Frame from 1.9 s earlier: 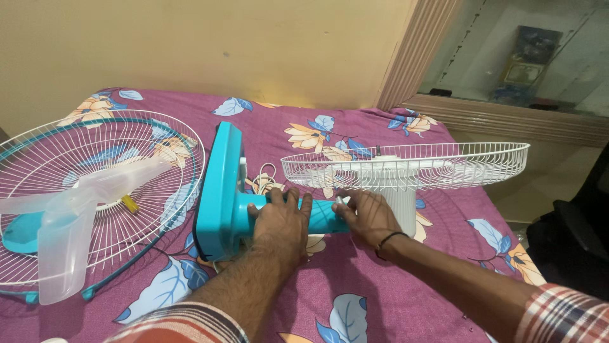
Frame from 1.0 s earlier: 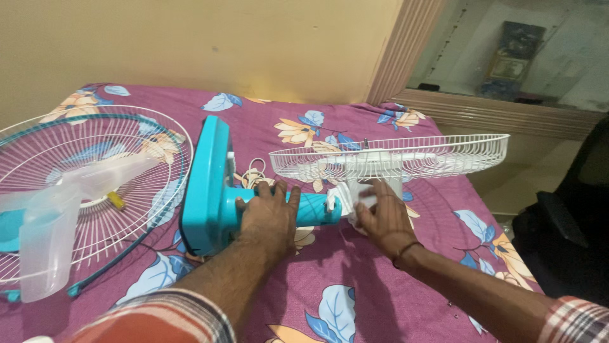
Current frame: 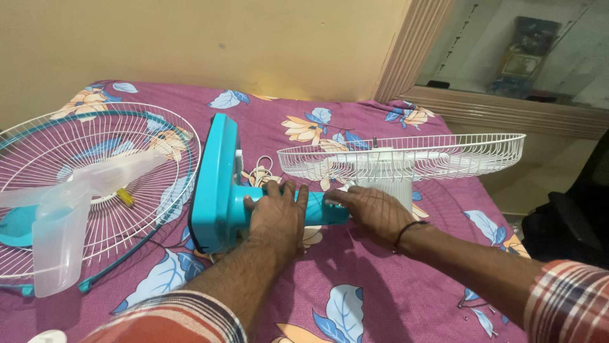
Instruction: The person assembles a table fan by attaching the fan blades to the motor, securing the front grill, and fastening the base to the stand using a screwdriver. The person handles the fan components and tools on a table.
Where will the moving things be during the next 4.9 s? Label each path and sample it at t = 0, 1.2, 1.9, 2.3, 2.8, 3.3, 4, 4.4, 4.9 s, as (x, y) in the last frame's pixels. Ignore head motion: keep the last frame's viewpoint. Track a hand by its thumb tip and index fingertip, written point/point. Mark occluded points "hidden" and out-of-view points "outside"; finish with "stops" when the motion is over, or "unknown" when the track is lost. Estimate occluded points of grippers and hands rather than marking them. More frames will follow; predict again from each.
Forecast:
left hand: (302, 256)/(302, 185) (302, 256)/(301, 185) (304, 256)/(302, 185) (304, 255)/(302, 185) (302, 256)/(303, 185) (304, 257)/(302, 185) (306, 255)/(303, 185) (305, 244)/(299, 190) (298, 236)/(300, 192)
right hand: (353, 229)/(327, 194) (351, 189)/(341, 207) (354, 224)/(338, 207) (348, 209)/(326, 203) (360, 191)/(348, 209) (334, 200)/(336, 194) (351, 216)/(326, 202) (361, 221)/(364, 196) (333, 195)/(341, 198)

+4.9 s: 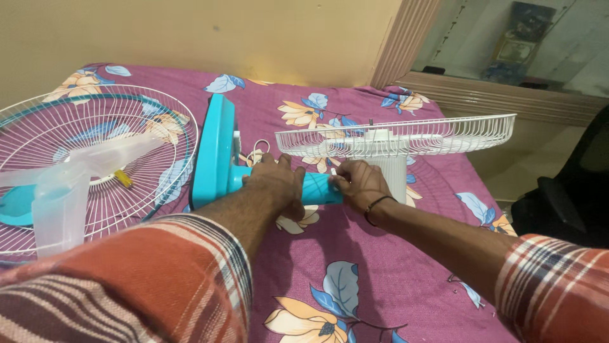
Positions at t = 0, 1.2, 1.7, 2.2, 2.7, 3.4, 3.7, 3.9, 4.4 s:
bolt with white wing knob: (335, 174) (383, 185) (437, 186) (478, 210) (453, 265) (433, 291) (431, 291) (441, 293) (436, 301)
left hand: (295, 214)/(297, 172) (318, 219)/(298, 170) (406, 217)/(393, 206) (475, 223)/(467, 225) (447, 271)/(445, 271) (432, 297)/(422, 294) (435, 300)/(421, 289) (436, 308)/(432, 290) (419, 299)/(408, 276)
right hand: (328, 176)/(336, 179) (387, 190)/(388, 180) (438, 187)/(437, 186) (497, 213)/(492, 216) (505, 271)/(493, 266) (537, 299)/(526, 296) (532, 301)/(520, 300) (528, 301)/(514, 298) (503, 284)/(487, 281)

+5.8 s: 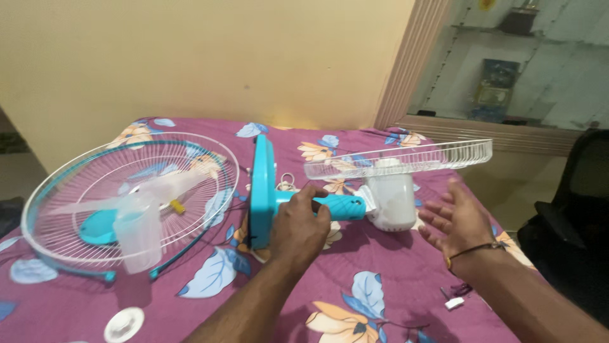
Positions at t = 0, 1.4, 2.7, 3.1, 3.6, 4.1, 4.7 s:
teal table fan body with white motor and rear grill: (344, 204) (345, 210) (354, 202) (352, 191) (349, 187) (350, 187) (346, 185)
left hand: (326, 205)/(325, 193) (317, 226)/(313, 191) (333, 234)/(314, 210) (353, 220)/(319, 194) (351, 206)/(323, 185) (347, 193)/(336, 184) (306, 163)/(298, 151)
right hand: (453, 183)/(442, 195) (475, 128)/(456, 161) (442, 133)/(429, 141) (435, 121)/(417, 125) (425, 114)/(433, 132) (432, 104)/(432, 120) (376, 161)/(376, 159)

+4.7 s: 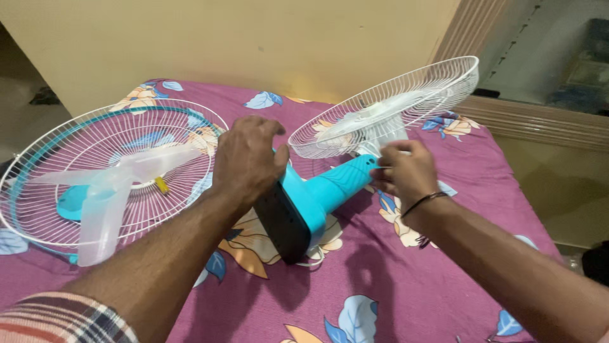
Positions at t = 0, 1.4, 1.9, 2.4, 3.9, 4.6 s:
small metal nut: hidden hidden hidden (341, 95) (490, 298) hidden
left hand: (284, 147)/(278, 131) (271, 156)/(274, 153) (275, 140)/(276, 133) (340, 94)/(339, 93) (441, 265)/(429, 238) (322, 124)/(315, 95)
right hand: (385, 150)/(388, 147) (307, 125)/(305, 125) (310, 118)/(308, 115) (342, 97)/(343, 94) (497, 300)/(494, 289) (380, 187)/(376, 181)

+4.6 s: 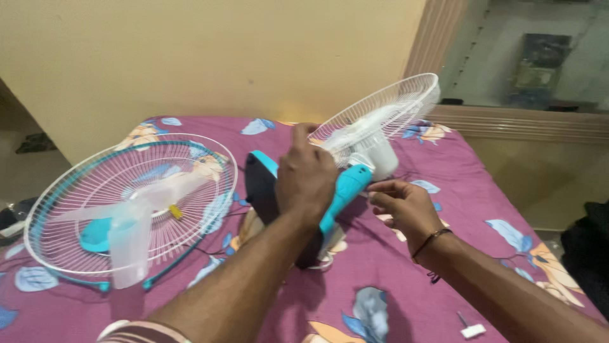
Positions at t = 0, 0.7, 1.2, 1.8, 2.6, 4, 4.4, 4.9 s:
teal table fan body with white motor and rear grill: (347, 183) (338, 182) (329, 175) (326, 169) (353, 184) (389, 221) (397, 226) (388, 230)
left hand: (321, 150)/(312, 128) (215, 216)/(204, 205) (229, 226)/(220, 214) (266, 192)/(274, 198) (310, 195)/(304, 201) (348, 265)/(333, 254) (355, 270)/(340, 260) (345, 277)/(334, 267)
right hand: (373, 197)/(369, 193) (286, 212)/(312, 181) (294, 196)/(317, 182) (326, 166)/(336, 162) (368, 204)/(374, 182) (425, 272)/(426, 252) (437, 276)/(437, 257) (436, 293)/(434, 276)

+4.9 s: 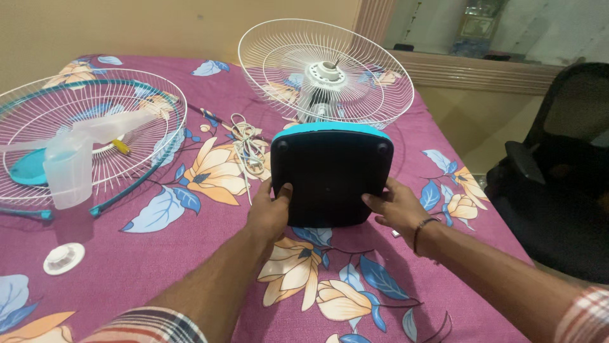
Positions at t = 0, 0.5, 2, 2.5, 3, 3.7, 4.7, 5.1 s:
teal table fan body with white motor and rear grill: (330, 151) (327, 149) (367, 90) (372, 114) (358, 123) (354, 151) (354, 153) (325, 150)
left hand: (290, 186)/(282, 182) (269, 228)/(265, 211) (253, 223)/(249, 210) (288, 179)/(278, 162) (334, 128)/(305, 118) (320, 167)/(305, 160) (258, 220)/(247, 200) (246, 195)/(236, 175)
right hand: (365, 197)/(366, 187) (381, 200)/(381, 188) (401, 115)/(392, 127) (398, 143)/(392, 147) (376, 159)/(376, 156) (423, 215)/(421, 207) (390, 218)/(397, 194) (347, 206)/(358, 180)

